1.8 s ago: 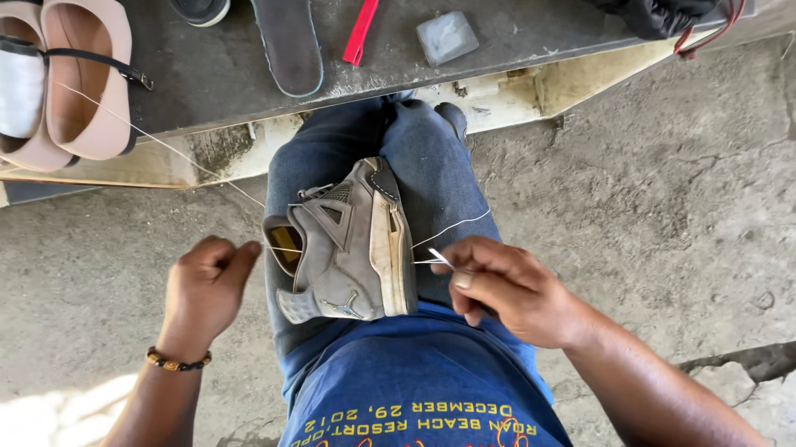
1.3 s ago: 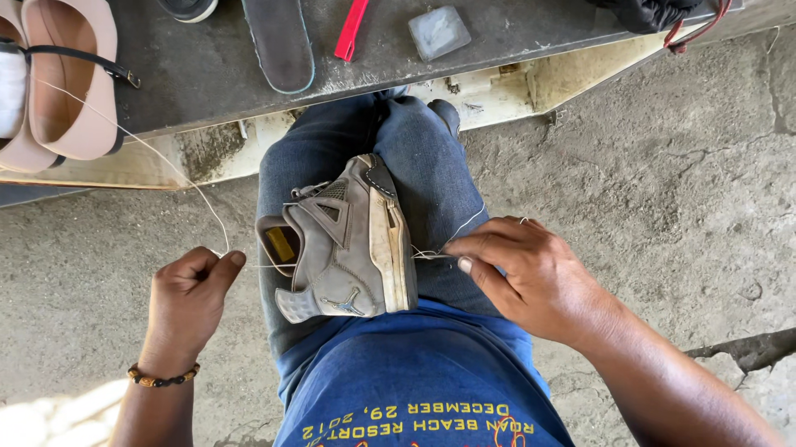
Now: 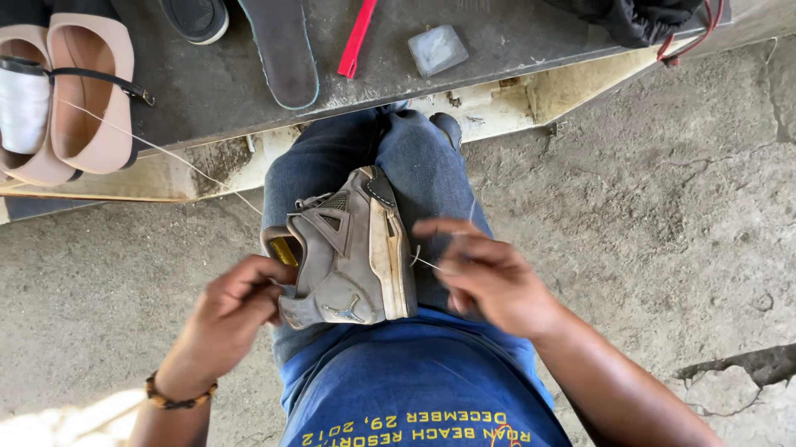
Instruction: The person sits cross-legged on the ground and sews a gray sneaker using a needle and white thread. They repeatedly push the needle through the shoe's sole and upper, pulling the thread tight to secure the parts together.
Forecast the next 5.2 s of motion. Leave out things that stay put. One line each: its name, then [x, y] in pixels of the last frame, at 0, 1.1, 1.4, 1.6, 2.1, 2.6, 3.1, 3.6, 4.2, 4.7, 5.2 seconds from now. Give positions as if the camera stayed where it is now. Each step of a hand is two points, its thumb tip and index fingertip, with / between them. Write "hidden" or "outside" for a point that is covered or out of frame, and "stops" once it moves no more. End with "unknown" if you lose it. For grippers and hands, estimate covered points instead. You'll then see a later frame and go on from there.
gray sneaker: [346, 251] [348, 252] [349, 249] [350, 249] [350, 252] [348, 253] [358, 228] [361, 238] [364, 241] [350, 238] [349, 239]
stitching awl needle: [450, 276] [506, 235] [446, 288] [444, 293] [440, 292] [422, 294] [454, 224] [443, 241] [496, 224] [484, 233] [447, 251]
white thread: [423, 261] [437, 234] [444, 242] [444, 242] [444, 242] [444, 242] [287, 284] [253, 252] [452, 228] [442, 245] [427, 249]
left hand: [273, 294]/[293, 288] [350, 329]/[337, 279] [347, 317]/[334, 275] [346, 318]/[330, 281] [358, 322]/[331, 282] [373, 324]/[337, 300] [289, 299]/[287, 250] [344, 270]/[358, 254] [369, 281]/[368, 267] [312, 232]/[302, 259] [237, 248]/[223, 279]
right hand: [441, 267]/[451, 290] [491, 234]/[484, 219] [465, 312]/[442, 277] [461, 307]/[437, 280] [469, 295]/[442, 286] [433, 302]/[425, 290] [451, 232]/[454, 226] [447, 247]/[458, 252] [457, 250]/[522, 229] [498, 240]/[476, 270] [458, 251]/[441, 247]

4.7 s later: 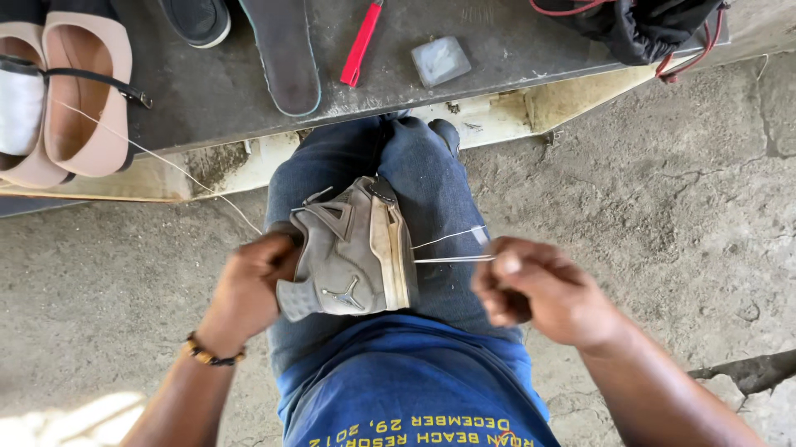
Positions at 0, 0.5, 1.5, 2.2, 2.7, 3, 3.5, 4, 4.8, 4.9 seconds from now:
gray sneaker: [353, 251] [352, 252] [351, 254] [353, 256] [356, 251] [356, 253] [352, 252] [342, 248] [360, 234] [360, 237]
stitching awl needle: [488, 248] [450, 266] [499, 301] [477, 266] [458, 280] [446, 289] [442, 285] [417, 285] [445, 243] [442, 243]
white thread: [445, 260] [430, 263] [437, 271] [426, 260] [436, 272] [436, 272] [436, 272] [436, 272] [244, 276] [235, 202]
left hand: [314, 240]/[303, 268] [237, 254]/[222, 285] [297, 287]/[306, 286] [274, 274]/[265, 286] [350, 308]/[315, 289] [347, 307]/[322, 279] [360, 311]/[313, 298] [366, 316]/[318, 300] [239, 283]/[243, 289] [268, 256]/[283, 244]
right hand: [501, 257]/[478, 285] [461, 266]/[444, 262] [516, 276]/[511, 315] [437, 291]/[433, 257] [473, 298]/[448, 265] [463, 308]/[440, 278] [465, 292]/[439, 279] [419, 290]/[437, 286] [446, 244]/[467, 248] [450, 247]/[468, 249]

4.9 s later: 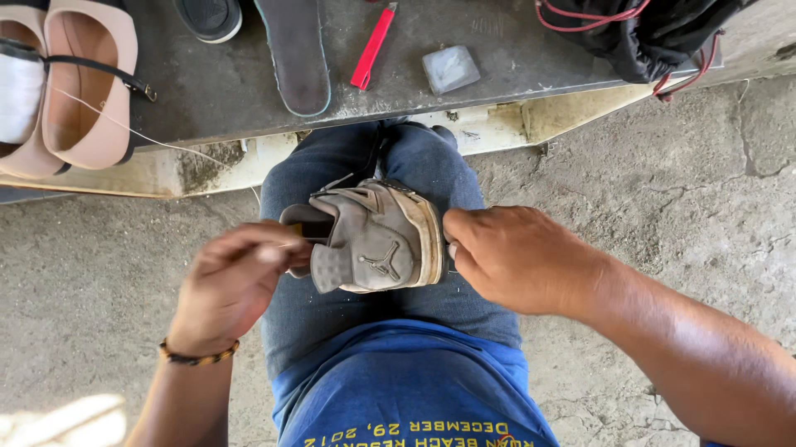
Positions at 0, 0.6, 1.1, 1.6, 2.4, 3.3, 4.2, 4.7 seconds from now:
gray sneaker: [371, 238] [378, 243] [356, 242] [356, 243] [356, 243] [352, 244] [337, 232] [302, 260]
stitching awl needle: [448, 246] [490, 240] [488, 247] [458, 256] [731, 283] [431, 258] [506, 225] [491, 216]
white thread: [256, 199] [461, 251] [451, 253] [437, 251] [493, 226] [419, 255] [440, 227] [383, 235]
left hand: [275, 255]/[291, 243] [360, 277]/[368, 280] [321, 252]/[306, 256] [255, 241]/[237, 273] [172, 282]/[170, 300] [248, 257]/[221, 289] [286, 224]/[298, 216] [207, 194]/[240, 199]
right hand: [456, 250]/[473, 253] [457, 264]/[519, 237] [505, 260]/[491, 286] [471, 257]/[455, 252] outside/[743, 247] [400, 284]/[440, 269] [486, 230]/[479, 220] [472, 227]/[474, 216]

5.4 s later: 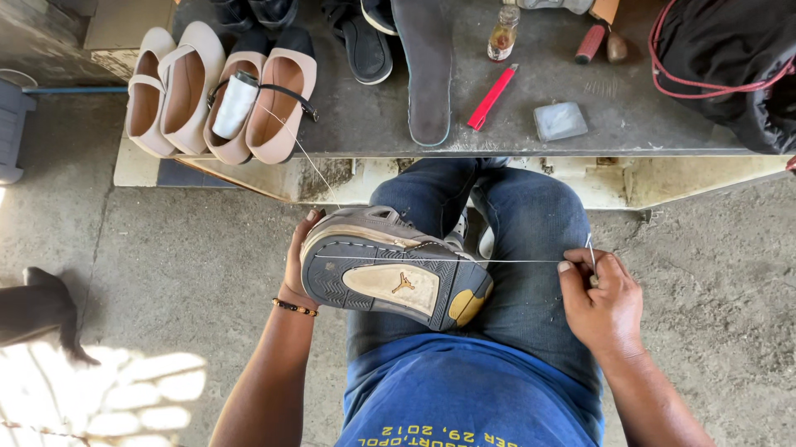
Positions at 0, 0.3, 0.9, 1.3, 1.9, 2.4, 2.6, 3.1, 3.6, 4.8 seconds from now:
gray sneaker: [393, 271] [394, 271] [403, 258] [404, 255] [430, 256] [443, 267] [444, 265] [457, 267] [463, 268] [456, 244]
stitching awl needle: [593, 263] [594, 263] [595, 263] [596, 264] [608, 256] [559, 294] [532, 309] [530, 305] [541, 301] [552, 295]
white thread: [448, 260] [448, 260] [469, 246] [470, 244] [525, 261] [543, 256] stops
left hand: [309, 205]/[338, 210] [311, 203]/[343, 212] [322, 202]/[349, 203] [322, 200]/[346, 202] [355, 198]/[368, 203] [393, 243]/[397, 252] [395, 267]/[352, 232] [467, 334]/[474, 226] [488, 339]/[492, 235] [524, 324]/[513, 238]
right hand: [567, 265]/[569, 257] [569, 265]/[570, 258] [568, 263]/[570, 257] [568, 263]/[570, 257] [590, 262]/[596, 249] [564, 316]/[543, 302] [545, 340]/[527, 296] [549, 328]/[527, 296] [568, 322]/[540, 293] [545, 299]/[551, 294]

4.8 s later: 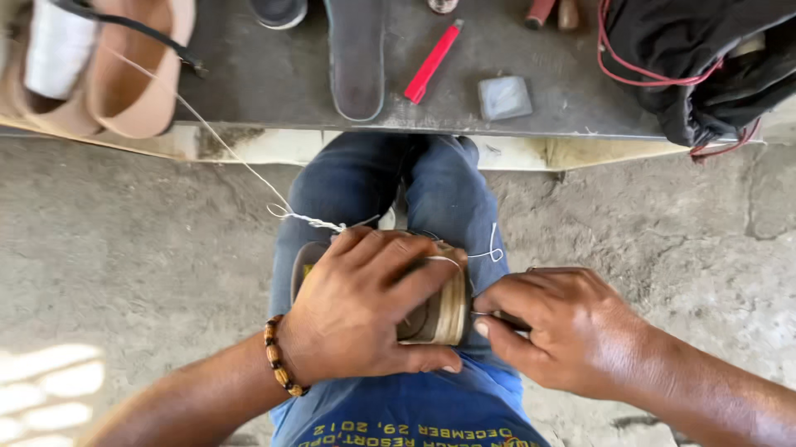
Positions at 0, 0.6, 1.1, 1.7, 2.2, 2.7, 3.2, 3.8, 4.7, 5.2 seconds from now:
gray sneaker: [392, 288] [392, 256] [386, 268] [392, 269] [400, 261] [387, 263] [371, 259] stops
stitching awl needle: [490, 315] [499, 233] [486, 248] [474, 252] [514, 245] [596, 256] [470, 239] [488, 257] [482, 246] [475, 249]
white thread: [478, 255] [287, 207] [292, 219] [294, 233] [299, 242] [505, 252] [450, 241] [465, 256] [453, 247] [578, 243]
left hand: [466, 370]/[455, 265] [371, 243]/[379, 236] [268, 253]/[288, 253] [386, 258]/[402, 222] [378, 258]/[385, 235] [360, 258]/[360, 244] [275, 251]/[269, 233] [337, 270]/[333, 300] [334, 271]/[342, 260] [321, 270]/[334, 257]
right hand: [483, 321]/[489, 313] [488, 242]/[482, 242] [475, 258]/[472, 247] [471, 255]/[486, 260] [479, 271]/[539, 243] [612, 272]/[581, 317] [475, 263]/[464, 253] [508, 268]/[494, 250] [494, 252]/[480, 237] outside

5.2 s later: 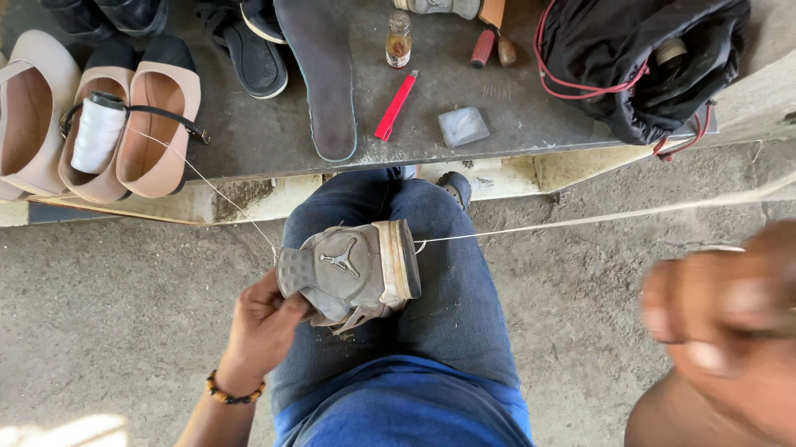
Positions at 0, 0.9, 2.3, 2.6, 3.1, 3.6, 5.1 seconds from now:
gray sneaker: [351, 273] [347, 272] [359, 264] [369, 259] [376, 247] [363, 244] [371, 263]
stitching awl needle: [440, 251] [428, 257] [437, 282] [449, 275] [454, 264] [431, 254] [470, 248]
white thread: [522, 228] [415, 255] [429, 251] [429, 251] [429, 251] [429, 251] [207, 190]
left hand: [310, 293]/[322, 280] [292, 300]/[260, 320] [397, 323]/[377, 215] [419, 307]/[390, 213] [426, 292]/[399, 207] [413, 282]/[387, 201] [297, 264]/[301, 247]
right hand: [794, 323]/[750, 328] [396, 287]/[440, 268] [461, 298]/[434, 275] [478, 284]/[452, 271] [472, 269]/[450, 266] [431, 257]/[429, 259] [462, 257]/[459, 243]

